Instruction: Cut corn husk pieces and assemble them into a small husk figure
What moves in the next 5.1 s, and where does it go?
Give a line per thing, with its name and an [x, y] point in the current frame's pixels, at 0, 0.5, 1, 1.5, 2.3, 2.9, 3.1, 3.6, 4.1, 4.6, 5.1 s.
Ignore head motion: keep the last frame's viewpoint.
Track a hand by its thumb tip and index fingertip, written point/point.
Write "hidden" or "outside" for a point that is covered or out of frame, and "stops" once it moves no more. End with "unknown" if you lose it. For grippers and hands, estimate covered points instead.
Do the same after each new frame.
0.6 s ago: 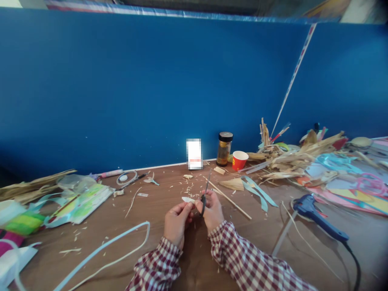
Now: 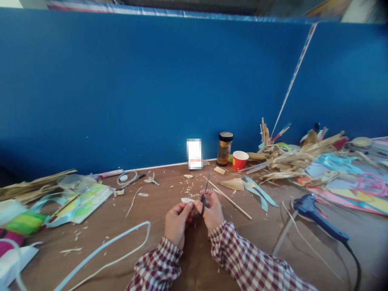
black-handled scissors: [204, 198] [202, 198] [195, 217] [196, 217] [196, 216] [196, 216] [196, 216] [196, 216] [197, 208] [196, 208] [202, 199]
small folded corn husk piece: [189, 200] [185, 199] [171, 194] [175, 195] [176, 197] [176, 197] [176, 197] [175, 196] [178, 198] [178, 198] [185, 201]
left hand: [193, 202]/[193, 206] [189, 200]/[189, 205] [175, 195]/[176, 198] [179, 197]/[180, 200] [180, 198]/[180, 202] [180, 197]/[180, 201] [180, 197]/[180, 201] [180, 198]/[180, 202] [181, 198]/[182, 203] [183, 200]/[183, 204] [190, 203]/[189, 207]
right hand: [196, 200]/[203, 193] [194, 200]/[199, 193] [188, 221]/[186, 214] [188, 221]/[185, 217] [188, 221]/[186, 216] [188, 220]/[187, 217] [188, 221]/[187, 217] [188, 220]/[188, 220] [188, 214]/[189, 205] [189, 213]/[189, 204] [192, 206]/[194, 195]

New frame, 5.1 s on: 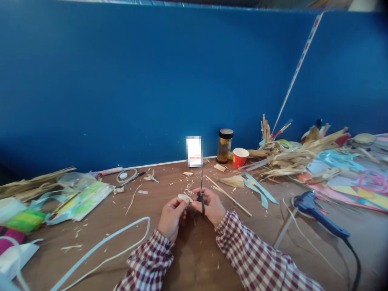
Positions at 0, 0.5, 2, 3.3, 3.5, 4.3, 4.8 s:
black-handled scissors: [201, 196] [198, 210] [201, 197] [202, 198] [201, 198] [194, 199] [193, 199]
small folded corn husk piece: [185, 198] [179, 195] [188, 199] [191, 204] [191, 205] stops
left hand: [190, 200]/[189, 204] [183, 197]/[182, 202] [191, 201]/[188, 208] [194, 206]/[194, 198] [192, 206]/[195, 202] [193, 209]/[196, 207] [192, 209]/[198, 206]
right hand: [192, 204]/[194, 193] [192, 213]/[187, 212] [192, 207]/[194, 195] [197, 205]/[196, 195] [197, 206]/[195, 195] [200, 209]/[193, 199] [201, 209]/[193, 198]

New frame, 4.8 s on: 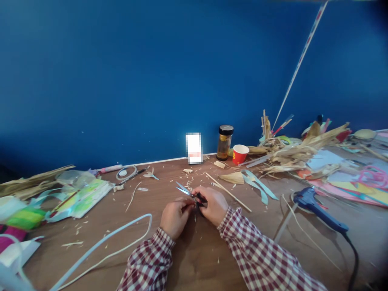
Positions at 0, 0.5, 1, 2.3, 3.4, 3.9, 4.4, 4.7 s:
black-handled scissors: [193, 196] [193, 194] [198, 193] [188, 200] [195, 197] [197, 192] [208, 183] [203, 190]
small folded corn husk piece: [190, 205] [190, 204] [186, 199] [181, 197] [180, 192] [180, 191] [173, 190] [157, 186]
left hand: [192, 206]/[198, 203] [192, 205]/[197, 202] [187, 197]/[189, 196] [182, 194]/[182, 194] [182, 193]/[181, 194] [181, 192]/[180, 192] [175, 191]/[174, 191] [159, 187]/[156, 185]
right hand: [201, 205]/[193, 195] [200, 204]/[193, 194] [192, 202]/[192, 190] [185, 212]/[186, 208] [191, 203]/[189, 200] [195, 202]/[199, 191] [207, 191]/[213, 187] [202, 197]/[205, 190]

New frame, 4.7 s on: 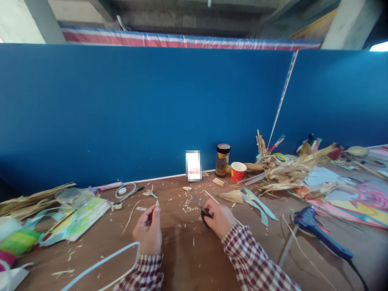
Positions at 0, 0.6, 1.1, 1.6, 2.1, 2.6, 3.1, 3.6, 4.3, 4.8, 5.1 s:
black-handled scissors: [202, 209] [192, 237] [202, 212] [182, 239] [181, 211] [203, 195] [206, 200] stops
small folded corn husk piece: [157, 205] [154, 206] [158, 203] [155, 202] [154, 202] [180, 209] [190, 216] [192, 216] [190, 217] [190, 217] [191, 221]
left hand: [159, 207]/[156, 204] [155, 207]/[152, 205] [159, 206]/[156, 204] [155, 205]/[152, 203] [155, 205]/[152, 202] [180, 212]/[180, 210] [190, 219]/[192, 216] [192, 219]/[195, 216] [192, 220]/[194, 218] [192, 220]/[194, 222] [191, 219]/[193, 222]
right hand: [202, 217]/[205, 210] [201, 241]/[198, 233] [207, 224]/[203, 215] [189, 239]/[182, 235] [188, 217]/[185, 213] [196, 206]/[194, 202] [192, 214]/[191, 215] [194, 210]/[193, 213] [192, 214]/[191, 216] stops

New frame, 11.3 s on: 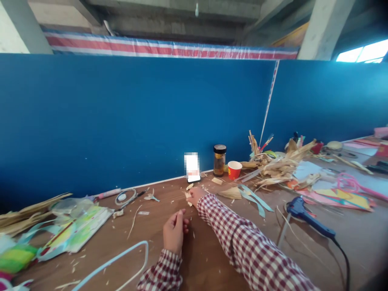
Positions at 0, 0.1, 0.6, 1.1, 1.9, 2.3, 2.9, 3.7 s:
long thin pale stick: [207, 191] [207, 191] hidden hidden [226, 209] [223, 208] [208, 233] [210, 222]
right hand: [187, 199]/[190, 199] [188, 199]/[190, 197] [191, 194]/[192, 192] [195, 192]/[194, 191] [222, 198]/[220, 197] [219, 205]/[217, 201] [204, 220]/[203, 216] [216, 199]/[216, 201]

